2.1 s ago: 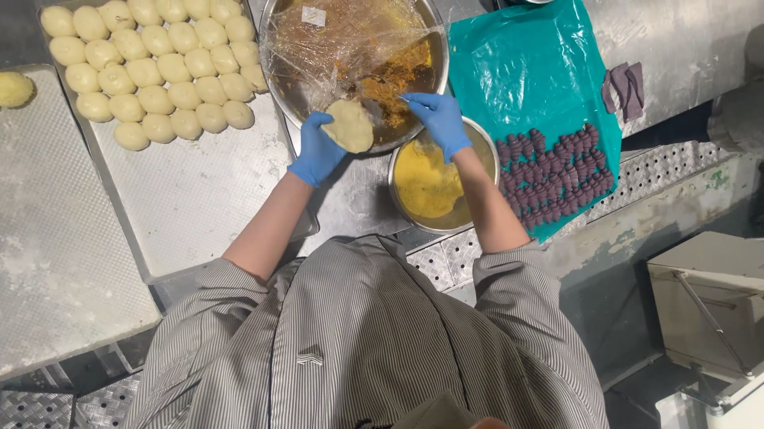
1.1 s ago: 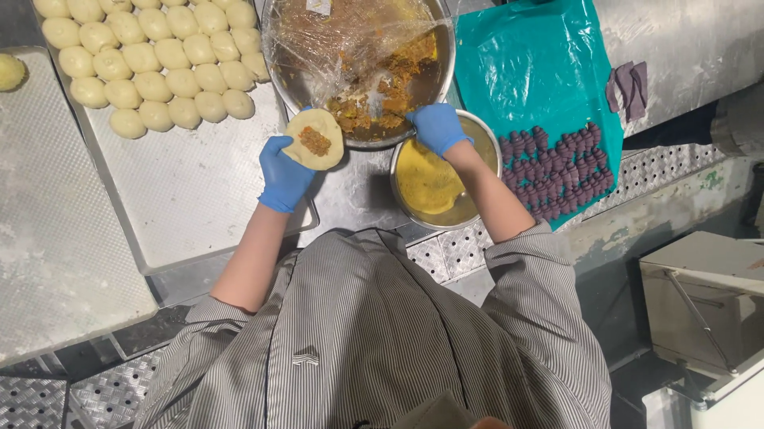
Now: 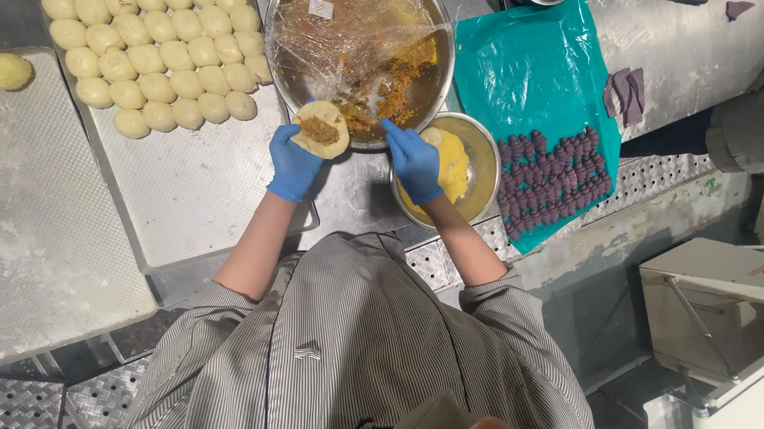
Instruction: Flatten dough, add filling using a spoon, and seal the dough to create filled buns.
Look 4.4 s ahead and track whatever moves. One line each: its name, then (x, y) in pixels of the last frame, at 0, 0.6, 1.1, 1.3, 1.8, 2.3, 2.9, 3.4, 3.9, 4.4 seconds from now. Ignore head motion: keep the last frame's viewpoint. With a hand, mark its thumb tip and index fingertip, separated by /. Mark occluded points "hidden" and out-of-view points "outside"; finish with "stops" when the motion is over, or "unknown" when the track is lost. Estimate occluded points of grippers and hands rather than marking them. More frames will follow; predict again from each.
pale dough piece: (321, 130) (278, 147) (279, 151) (304, 147) (306, 151) (297, 151) (334, 111) (315, 120) (334, 139) (391, 164)
metal spoon: (377, 117) (365, 93) (414, 80) (400, 84) (372, 99) (368, 126) (338, 104) (389, 106) (401, 78) (401, 78)
left hand: (296, 127)/(318, 104) (250, 150)/(270, 124) (250, 154)/(271, 130) (277, 149)/(301, 127) (280, 153)/(303, 133) (272, 151)/(294, 130) (308, 106)/(327, 80) (300, 118)/(309, 87) (342, 156)/(331, 99) (392, 163)/(391, 125)
right hand: (390, 141)/(385, 122) (374, 103)/(371, 100) (419, 91)/(417, 86) (405, 91)/(404, 87) (387, 111)/(384, 103) (384, 130)/(377, 125) (367, 146)/(361, 127) (394, 118)/(396, 111) (375, 145)/(379, 134) (418, 180)/(422, 168)

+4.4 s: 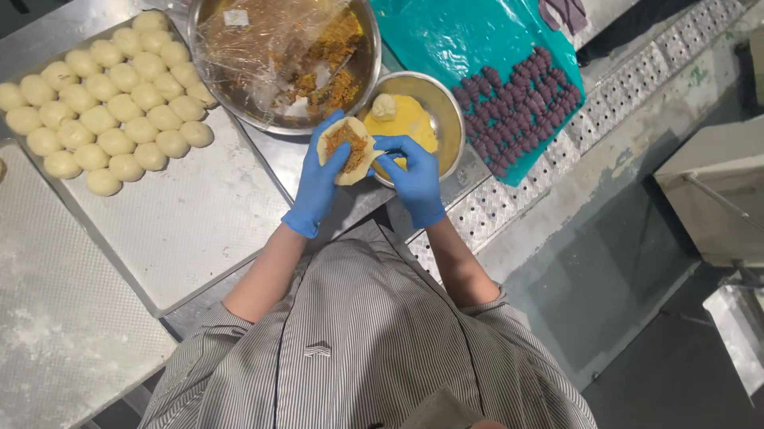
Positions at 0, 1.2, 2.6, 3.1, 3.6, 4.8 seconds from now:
pale dough piece: (347, 150) (396, 189) (375, 180) stops
left hand: (345, 147)/(337, 114) (390, 182)/(407, 145) (364, 179)/(367, 166) (365, 176)/(364, 165) (372, 182)/(375, 174) (380, 155)/(401, 157)
right hand: (378, 157)/(378, 146) (405, 189)/(404, 176) (391, 188)/(388, 176) (395, 187)/(393, 174) (387, 190)/(381, 179) (390, 184)/(387, 167)

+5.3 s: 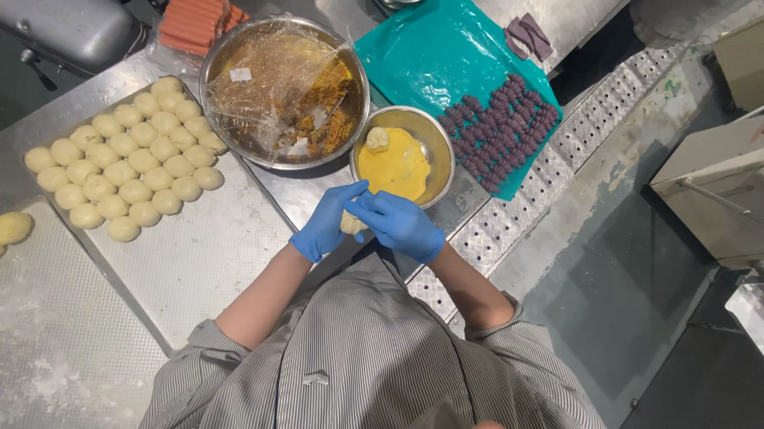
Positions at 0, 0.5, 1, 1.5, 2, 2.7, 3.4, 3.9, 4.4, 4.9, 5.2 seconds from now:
pale dough piece: (355, 218) (354, 203) (357, 187) (345, 176) (351, 194) (402, 188) (404, 139) (396, 138) stops
round filled dough bun: (377, 139) (377, 139) (377, 139) (377, 139) (377, 139) (377, 139) (377, 139) (376, 137) (385, 144) (389, 146) (395, 139)
left hand: (361, 182)/(375, 196) (344, 174)/(362, 185) (343, 170)/(361, 166) (335, 172)/(348, 159) (335, 180)/(351, 165) (338, 223)/(331, 210) (312, 223)/(319, 217) (350, 163)/(348, 151) (376, 132)/(398, 133) (375, 138)/(400, 140) (382, 122)/(403, 130)
right hand: (361, 230)/(347, 207) (355, 220)/(341, 194) (358, 201)/(359, 168) (351, 237)/(351, 198) (360, 226)/(356, 209) (416, 178)/(407, 173) (367, 156)/(374, 119) (386, 138)/(395, 130) (395, 156)/(394, 133) (387, 172)/(383, 159) (393, 173)/(387, 153)

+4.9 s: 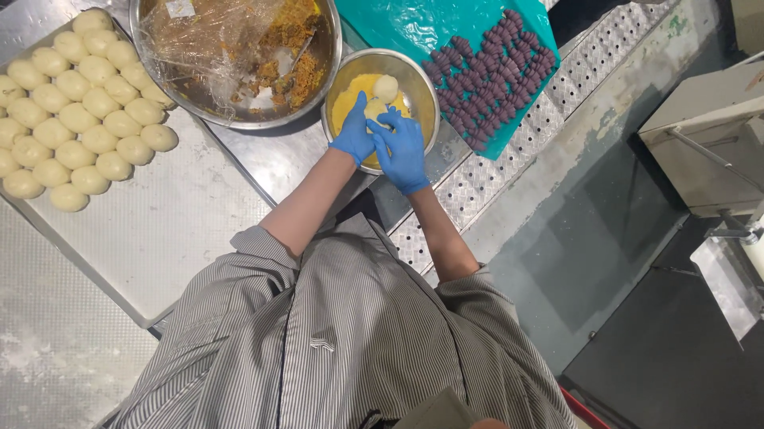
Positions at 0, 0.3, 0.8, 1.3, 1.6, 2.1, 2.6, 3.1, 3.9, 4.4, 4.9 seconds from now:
round filled dough bun: (377, 113) (383, 108) (375, 121) (386, 155) (337, 121) stops
left hand: (362, 90)/(390, 92) (369, 73)/(393, 83) (374, 101)/(385, 87) (378, 124)/(377, 120) (320, 120)/(322, 113) (216, 173)/(218, 166) (194, 187)/(197, 179) (191, 192)/(192, 183) (188, 195)/(188, 186) (203, 194)/(196, 186) (135, 176)/(136, 177)
right hand: (375, 136)/(370, 121) (382, 138)/(375, 115) (387, 140)/(384, 118) (402, 141)/(385, 128) (403, 122)/(397, 113) (353, 138)/(367, 114) (338, 123)/(358, 115) (351, 96)/(355, 75) (370, 126)/(376, 114) (395, 119)/(406, 99) (402, 136)/(403, 138)

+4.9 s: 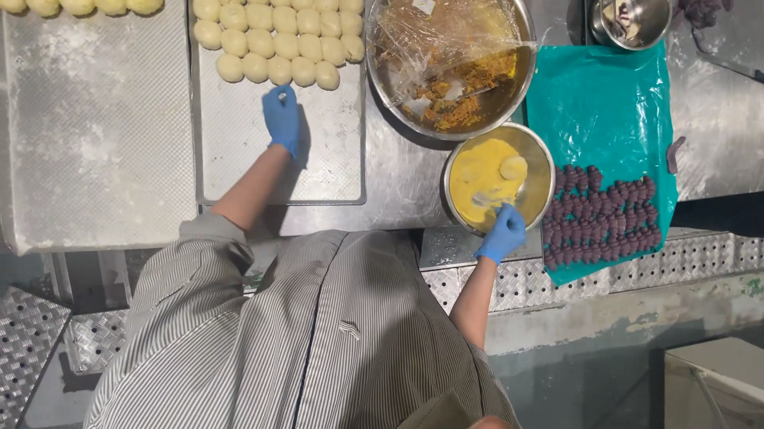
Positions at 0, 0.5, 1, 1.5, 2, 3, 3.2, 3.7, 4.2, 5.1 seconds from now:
pale dough piece: (326, 75) (325, 82) (329, 75) (404, 185) (406, 189) (408, 188) (406, 188) (411, 177) stops
left hand: (290, 90)/(287, 91) (328, 87)/(329, 86) (328, 81)/(329, 77) (405, 183)/(408, 168) (389, 217)/(408, 192) (398, 196)/(418, 166) (395, 198)/(416, 167) (389, 209)/(408, 178) (402, 197)/(410, 182) (396, 202)/(407, 165)
right hand: (509, 206)/(507, 208) (489, 212)/(492, 199) (505, 217)/(513, 206) (410, 185)/(424, 168) (393, 213)/(413, 190) (411, 205)/(418, 169) (408, 210)/(417, 172) (399, 205)/(410, 179) (411, 203)/(411, 188) (402, 202)/(426, 178)

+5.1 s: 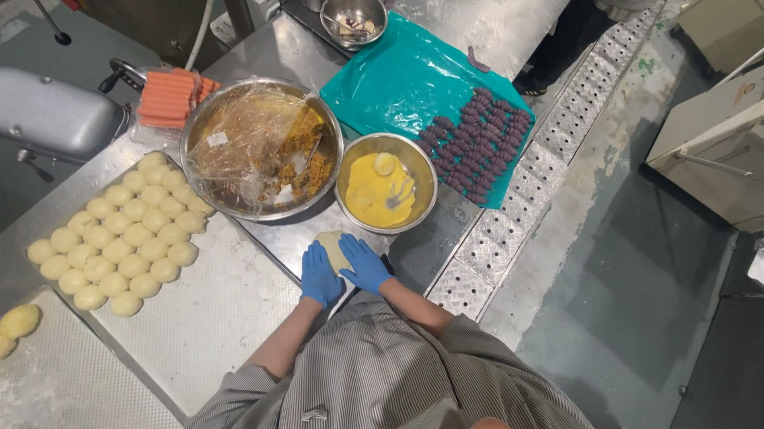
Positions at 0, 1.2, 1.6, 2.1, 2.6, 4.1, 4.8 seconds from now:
metal spoon: (310, 156) (310, 156) (310, 156) (310, 156) (310, 156) (290, 172) (291, 190)
pale dough piece: (332, 251) (346, 252) (342, 256) (341, 273) (326, 226) (276, 266) (271, 265)
left hand: (339, 279)/(321, 246) (341, 249)/(335, 227) (335, 243)/(330, 238) (343, 270)/(334, 248) (314, 222)/(328, 207) (263, 287)/(275, 257) (255, 287)/(269, 256)
right hand: (341, 275)/(341, 243) (351, 279)/(345, 258) (355, 275)/(347, 263) (338, 269)/(336, 259) (351, 231)/(356, 207) (301, 167)/(301, 168) (302, 166)/(298, 164)

